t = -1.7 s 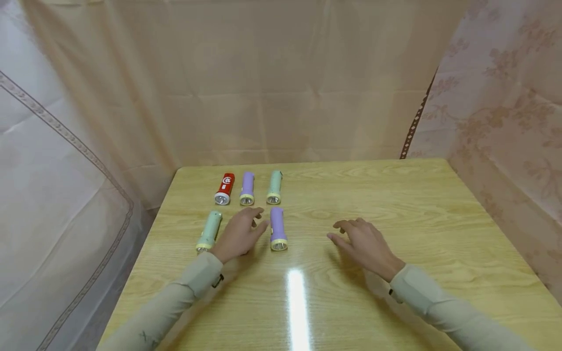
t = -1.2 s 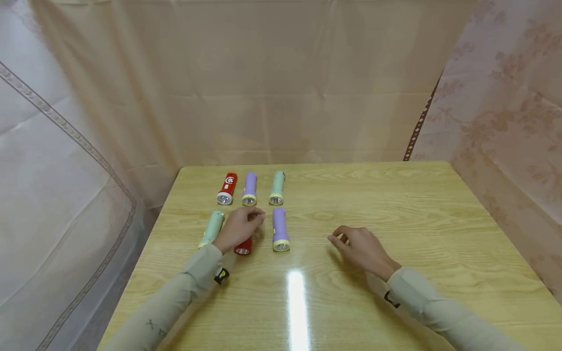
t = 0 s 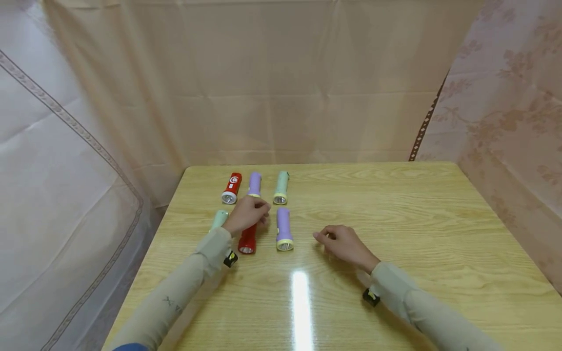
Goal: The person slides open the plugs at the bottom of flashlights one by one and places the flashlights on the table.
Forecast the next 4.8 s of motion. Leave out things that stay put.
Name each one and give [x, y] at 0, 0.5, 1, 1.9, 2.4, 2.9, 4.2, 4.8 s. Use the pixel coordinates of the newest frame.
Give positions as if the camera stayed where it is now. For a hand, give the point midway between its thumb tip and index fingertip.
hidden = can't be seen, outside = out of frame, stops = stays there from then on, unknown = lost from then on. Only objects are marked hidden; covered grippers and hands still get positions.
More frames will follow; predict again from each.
purple flashlight: [284, 229] [284, 229] [284, 229] [284, 229] [282, 229] [281, 232] [285, 234] [296, 235]
left hand: [271, 208] [273, 208] [273, 210] [276, 211] [279, 212] [280, 215] [285, 215] [295, 215]
right hand: [316, 239] [306, 239] [294, 234] [286, 234] [284, 234] [283, 235] [286, 247] [298, 248]

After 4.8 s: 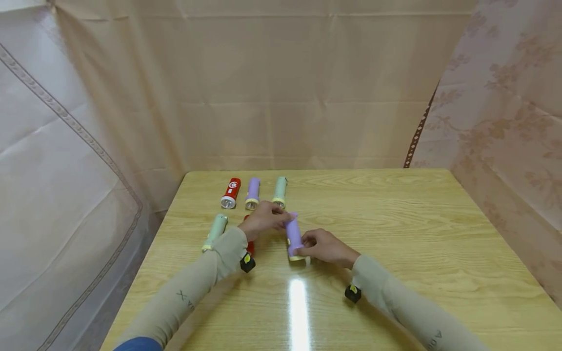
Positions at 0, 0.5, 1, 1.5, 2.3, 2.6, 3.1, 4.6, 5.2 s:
purple flashlight: [294, 238] [307, 237] [322, 241] [331, 243] [341, 245] [342, 247] [344, 251] stops
left hand: [293, 218] [305, 219] [320, 221] [330, 224] [343, 232] [346, 236] [350, 243] [347, 237] [348, 238]
right hand: [296, 251] [310, 251] [324, 255] [333, 257] [337, 254] stops

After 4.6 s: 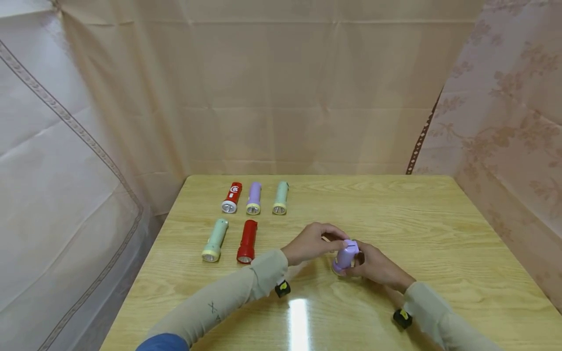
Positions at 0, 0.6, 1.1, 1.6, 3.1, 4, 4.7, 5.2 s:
purple flashlight: [346, 257] [347, 257] [346, 259] [346, 258] [344, 258] [337, 255] [335, 251] [335, 251]
left hand: [349, 244] [349, 244] [351, 244] [351, 244] [350, 248] [337, 233] [332, 230] [333, 231]

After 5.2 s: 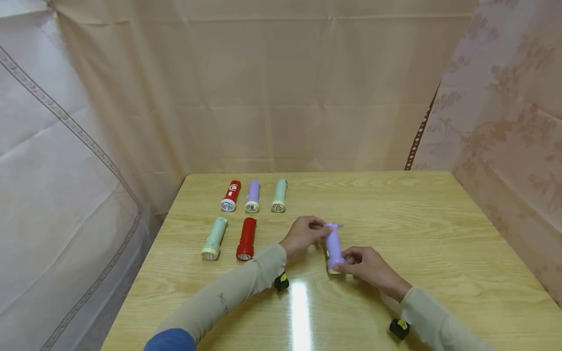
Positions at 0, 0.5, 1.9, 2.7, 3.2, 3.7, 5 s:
purple flashlight: [334, 248] [338, 244] [360, 226] [372, 222] [378, 217] [382, 213] [392, 211]
left hand: [331, 227] [336, 223] [358, 208] [368, 204] [376, 201] [378, 197] [386, 197]
right hand: [337, 262] [342, 258] [365, 239] [375, 234] [382, 230] [386, 225] [396, 221]

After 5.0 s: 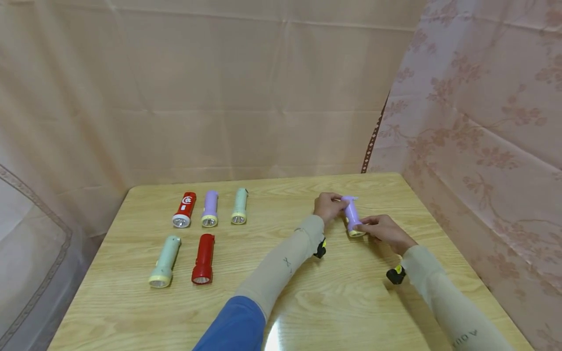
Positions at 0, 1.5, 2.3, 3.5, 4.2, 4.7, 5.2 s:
left hand: [347, 201] [344, 206] [325, 211] [298, 235] [290, 247] [283, 246] [264, 232]
right hand: [356, 225] [358, 221] [363, 220] [336, 228] [323, 245] [317, 250] [307, 249]

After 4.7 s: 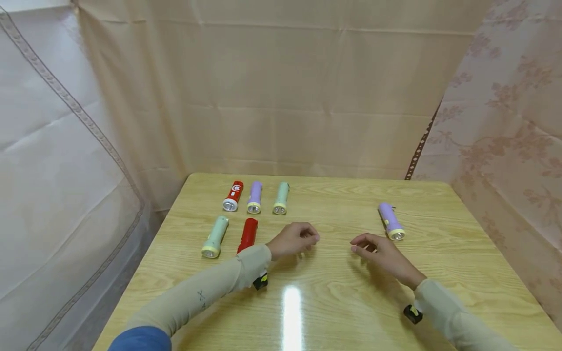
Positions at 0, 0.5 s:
left hand: [319, 238] [302, 223]

